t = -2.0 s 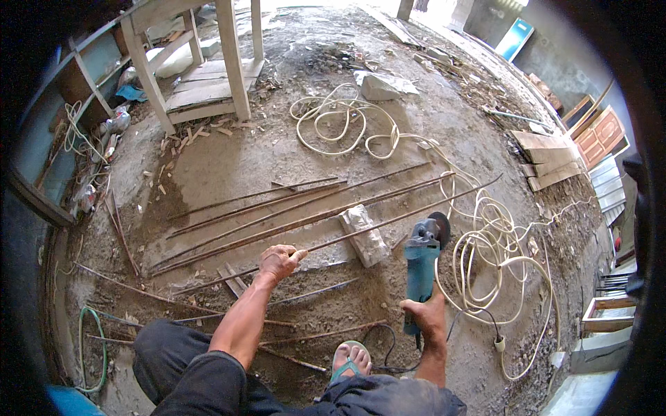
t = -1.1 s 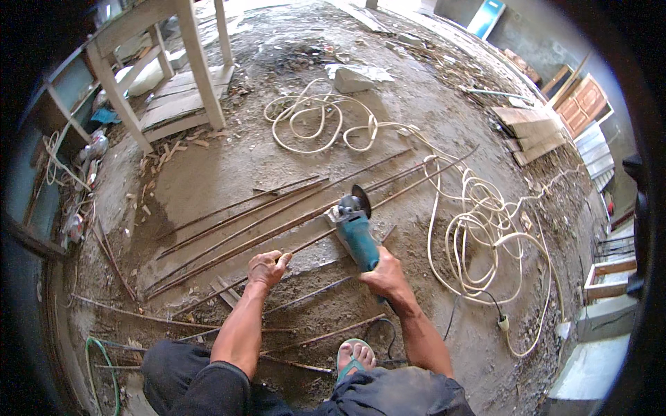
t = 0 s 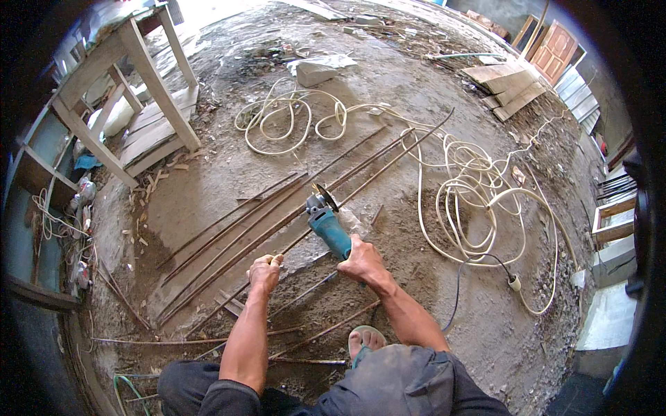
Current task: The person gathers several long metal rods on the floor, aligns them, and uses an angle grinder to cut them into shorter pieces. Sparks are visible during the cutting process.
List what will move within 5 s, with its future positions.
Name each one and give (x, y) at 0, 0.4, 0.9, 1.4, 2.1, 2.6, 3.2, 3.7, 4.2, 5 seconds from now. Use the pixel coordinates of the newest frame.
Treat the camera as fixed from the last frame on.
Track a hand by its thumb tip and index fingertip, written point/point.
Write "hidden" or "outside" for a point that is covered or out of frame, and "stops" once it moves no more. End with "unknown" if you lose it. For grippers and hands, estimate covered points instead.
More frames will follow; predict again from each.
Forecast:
teal angle grinder: (329, 228) (331, 230) (337, 229) (339, 228) stops

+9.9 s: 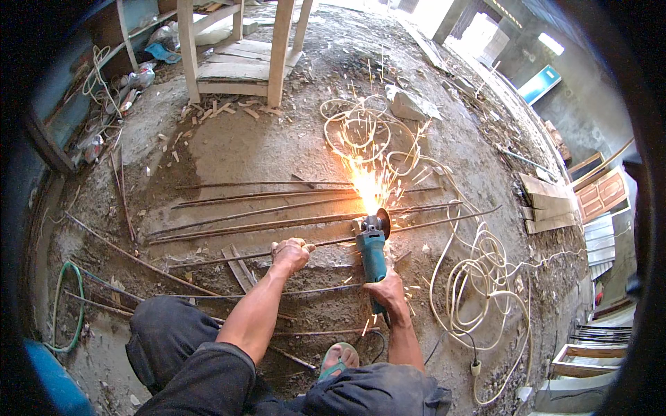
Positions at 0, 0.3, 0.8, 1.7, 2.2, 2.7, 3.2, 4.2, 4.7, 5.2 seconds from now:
teal angle grinder: (373, 255) (372, 254) (371, 252) (371, 252) (372, 253) (374, 256) (371, 252) (432, 273) (447, 283) (442, 288)
long rusty metal rod: (342, 241) (342, 241) (341, 241) (341, 241) (341, 241) (341, 241) (341, 241) (357, 239) stops
left hand: (314, 247)/(306, 251) (314, 247)/(306, 252) (314, 247)/(307, 250) (314, 247)/(307, 251) (313, 247)/(306, 251) (313, 248)/(307, 250) (313, 247)/(307, 250) (324, 253)/(318, 239) (401, 324)/(401, 313) (393, 327)/(395, 320)
right hand: (366, 285)/(378, 273) (365, 284)/(378, 273) (366, 282)/(378, 273) (366, 283)/(377, 272) (366, 283)/(378, 275) (366, 287)/(378, 275) (366, 284)/(379, 273) (407, 298)/(417, 291) (427, 293)/(422, 289) (422, 300)/(419, 297)

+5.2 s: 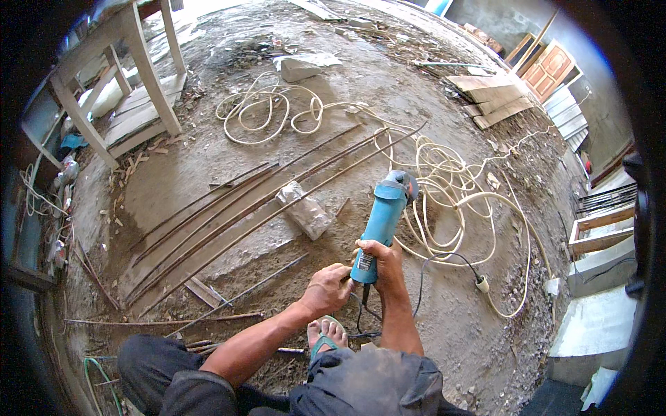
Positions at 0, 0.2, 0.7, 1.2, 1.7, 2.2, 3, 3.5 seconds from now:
teal angle grinder: (382, 222) (385, 225) (401, 255) (393, 267) stops
long rusty metal rod: (276, 213) (276, 213) (271, 216) (272, 213) (253, 185) (230, 279) (202, 312) (160, 200)
left hand: (353, 282)/(353, 274) (356, 282)/(356, 275) (254, 236)/(243, 229) (243, 239)/(235, 248) (194, 221)/(179, 239) (163, 291)/(150, 297) (130, 330)/(119, 336) (157, 265)/(160, 274)
right hand: (364, 243)/(363, 241) (368, 245)/(364, 243) (391, 282)/(415, 265) (388, 293)/(415, 275) (424, 265)/(454, 256) (449, 241)/(466, 229) (485, 318)/(503, 317) (327, 228)/(343, 248)

